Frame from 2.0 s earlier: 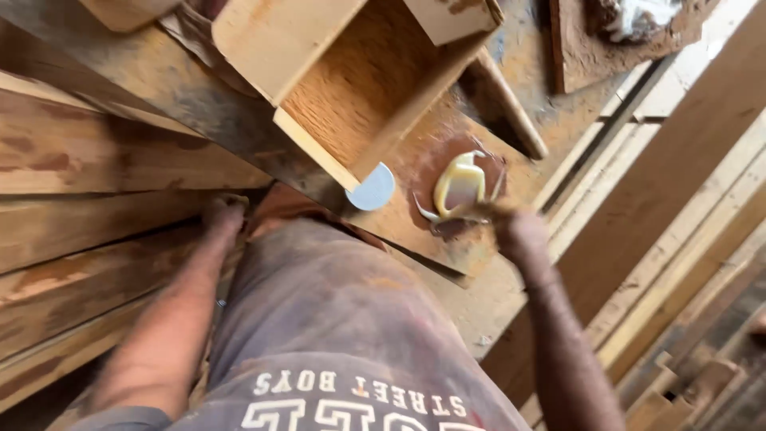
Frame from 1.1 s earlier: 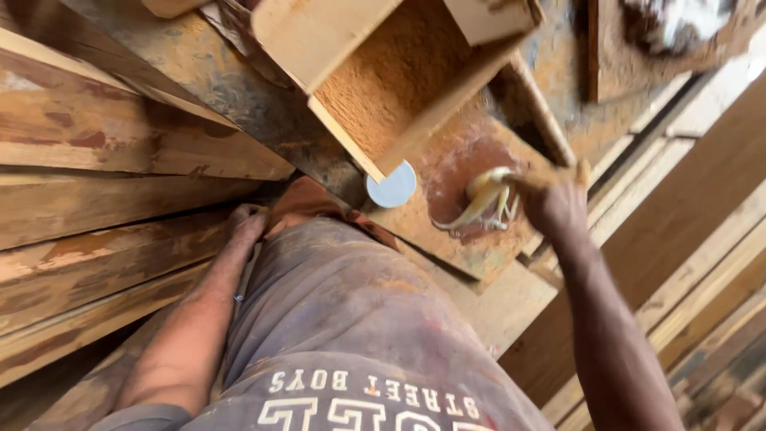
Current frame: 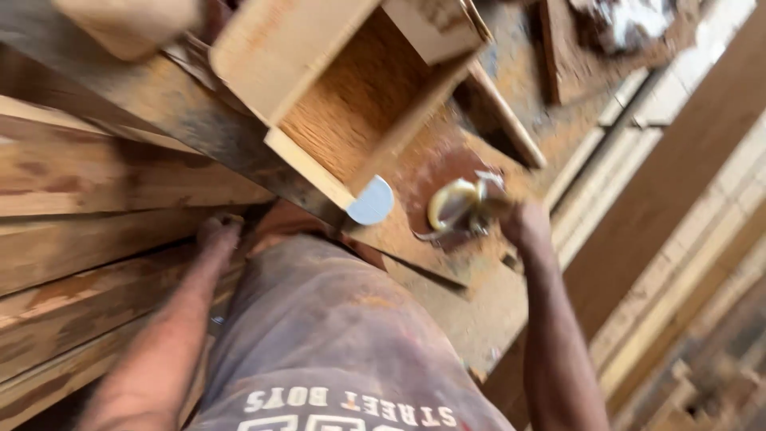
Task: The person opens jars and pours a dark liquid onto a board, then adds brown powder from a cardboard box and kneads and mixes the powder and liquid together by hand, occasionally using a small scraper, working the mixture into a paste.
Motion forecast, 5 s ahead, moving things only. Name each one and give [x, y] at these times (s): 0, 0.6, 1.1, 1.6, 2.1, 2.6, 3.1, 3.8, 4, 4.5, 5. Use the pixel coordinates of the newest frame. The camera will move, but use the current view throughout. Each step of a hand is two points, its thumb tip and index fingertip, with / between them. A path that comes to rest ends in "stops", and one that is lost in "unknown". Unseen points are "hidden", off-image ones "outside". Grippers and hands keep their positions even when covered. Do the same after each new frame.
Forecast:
small metal scraper: [488, 206] [461, 245] [472, 247] [470, 251] [471, 253] [480, 246] [543, 257] [484, 222] [476, 230] [491, 202] [494, 199]
left hand: [241, 217]/[239, 215] [369, 112]/[381, 76] [365, 139]/[377, 113] [409, 102]/[398, 94] [397, 124]/[381, 100] [431, 50]/[418, 80] [550, 186]/[538, 207] [578, 178]/[568, 191] [510, 104]/[505, 115] [445, 74]/[435, 82] [440, 78]/[436, 84]
right hand: [491, 204]/[487, 198] [463, 249]/[458, 233] [475, 262]/[473, 239] [473, 264]/[472, 243] [471, 259]/[474, 239] [482, 255]/[482, 234] [550, 266]/[550, 253] [482, 234]/[489, 217] [485, 231]/[478, 223] [503, 206]/[499, 199] [504, 192]/[507, 188]

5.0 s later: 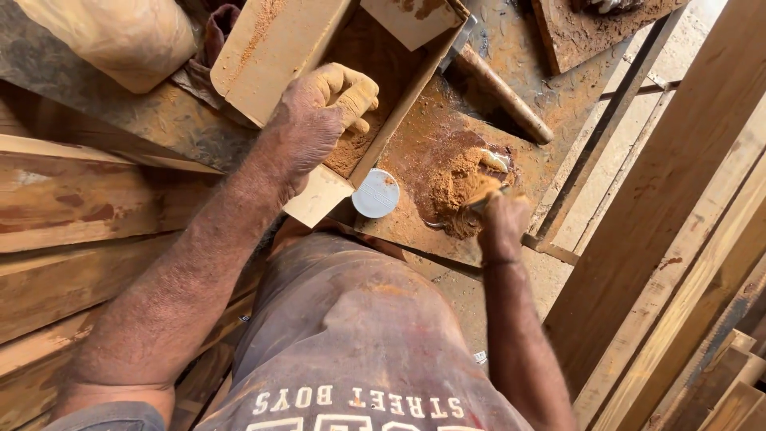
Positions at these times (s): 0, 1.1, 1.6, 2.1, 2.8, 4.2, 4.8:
small metal scraper: [485, 199] [471, 184] [473, 175] [487, 228] [461, 186] [470, 201] [492, 251]
left hand: [374, 93]/[377, 97] [361, 90]/[364, 95] [355, 87]/[358, 89] [347, 82]/[353, 88] [352, 84]/[358, 94] [347, 71]/[352, 76] [277, 47]/[297, 54]
right hand: [494, 191]/[497, 187] [483, 193]/[471, 192] [485, 162]/[471, 164] [484, 227]/[476, 223] [479, 186]/[473, 175] [463, 207]/[453, 207] [500, 246]/[491, 237]

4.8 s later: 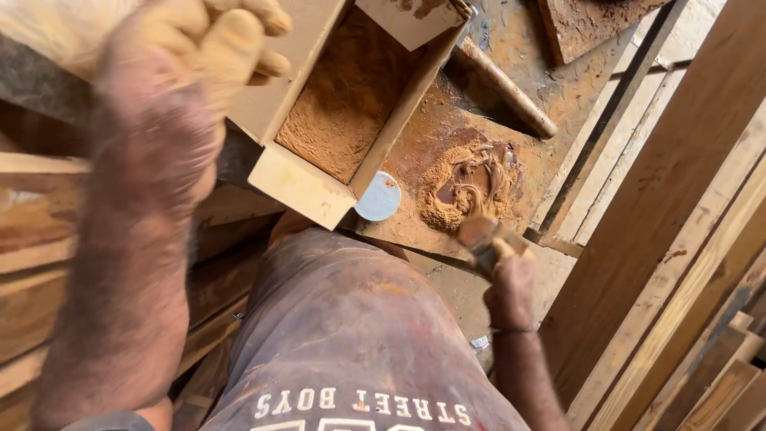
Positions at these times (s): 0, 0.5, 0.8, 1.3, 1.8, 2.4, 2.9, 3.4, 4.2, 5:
small metal scraper: [485, 243] [476, 202] [470, 185] [461, 188] [461, 208] [462, 193] [492, 180] [469, 205] [470, 186] [480, 237]
left hand: [241, 26]/[266, 33] outside outside [146, 173]/[141, 169] [218, 239]/[216, 234] [257, 297]/[255, 296] [252, 254]/[252, 251] [247, 257]/[243, 255] [209, 248]/[210, 239] [333, 134]/[339, 113]
right hand: [493, 238]/[485, 229] [469, 193]/[471, 190] [477, 195]/[474, 183] [482, 184]/[472, 190] [482, 205]/[460, 202] [481, 198]/[464, 203] [504, 180]/[495, 177] [485, 223]/[474, 205] [493, 194]/[483, 178] [494, 244]/[477, 228]

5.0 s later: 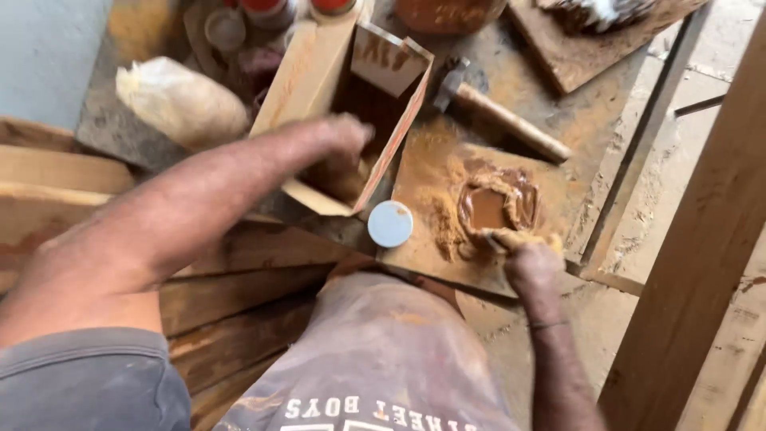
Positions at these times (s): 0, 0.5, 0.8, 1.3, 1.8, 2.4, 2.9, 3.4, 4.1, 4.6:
small metal scraper: [494, 241] [471, 233] [471, 236] [474, 236] [510, 209] [546, 217] [490, 175] [450, 151] [476, 157] [508, 175]
left hand: [342, 164]/[348, 150] [319, 154]/[325, 135] [327, 156]/[327, 147] [328, 136]/[336, 118] [390, 88]/[399, 82] [510, 171]/[487, 168] [371, 262]/[371, 242] [297, 277]/[296, 275] [304, 296]/[304, 296] [297, 272]/[297, 272]
right hand: [509, 246]/[489, 233] [478, 236]/[466, 228] [481, 240]/[471, 235] [485, 239]/[471, 229] [518, 230]/[515, 217] [551, 223]/[554, 208] [493, 179]/[487, 180] [448, 141]/[444, 147] [485, 149]/[485, 149] [514, 177]/[509, 169]

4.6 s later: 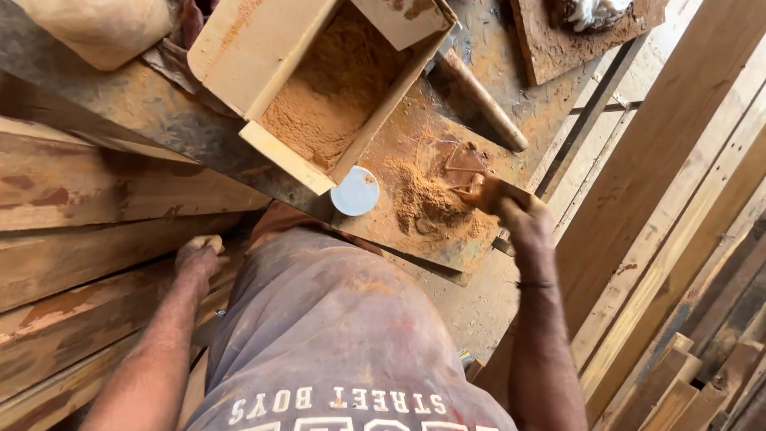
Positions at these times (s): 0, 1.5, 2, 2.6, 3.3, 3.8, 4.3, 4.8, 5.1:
small metal scraper: [493, 195] [452, 209] [453, 223] [458, 159] [434, 227] [398, 214] [484, 235] [453, 232] [481, 229]
left hand: [220, 240]/[219, 238] [218, 231]/[218, 230] [216, 238]/[217, 238] [222, 249]/[223, 244] [225, 259]/[226, 257] [238, 282]/[238, 280] [232, 251]/[233, 250] [215, 205]/[214, 203] [213, 218]/[210, 214]
right hand: [500, 200]/[495, 188] [462, 224]/[464, 226] [458, 220]/[449, 222] [467, 154]/[458, 157] [434, 227]/[421, 224] [407, 199]/[394, 216] [472, 236]/[469, 227] [463, 226]/[463, 219] [477, 229]/[477, 225]

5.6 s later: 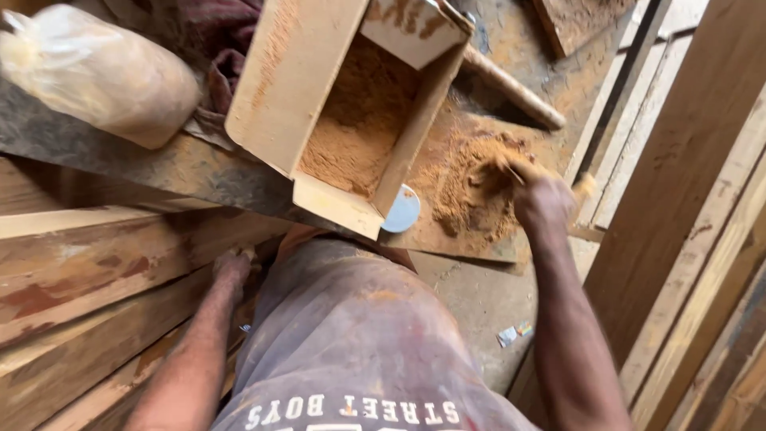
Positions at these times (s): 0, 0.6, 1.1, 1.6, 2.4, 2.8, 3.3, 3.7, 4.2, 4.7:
small metal scraper: [500, 171] [491, 209] [490, 217] [524, 178] [522, 206] [501, 143] [465, 140] [478, 199] [492, 201] [512, 228]
left hand: [249, 252]/[244, 249] [258, 257]/[252, 254] [259, 251]/[254, 248] [260, 256]/[255, 252] [259, 255]/[255, 252] [261, 262]/[261, 260] [265, 258]/[266, 253] [254, 265]/[254, 265] [263, 241]/[259, 238] [266, 251]/[261, 248]
right hand: [513, 178]/[503, 172] [518, 211]/[501, 199] [509, 206]/[495, 203] [537, 175]/[530, 190] [517, 200]/[505, 199] [508, 143]/[499, 143] [472, 138]/[464, 144] [483, 191]/[471, 198] [493, 193]/[487, 193] [515, 225]/[503, 218]

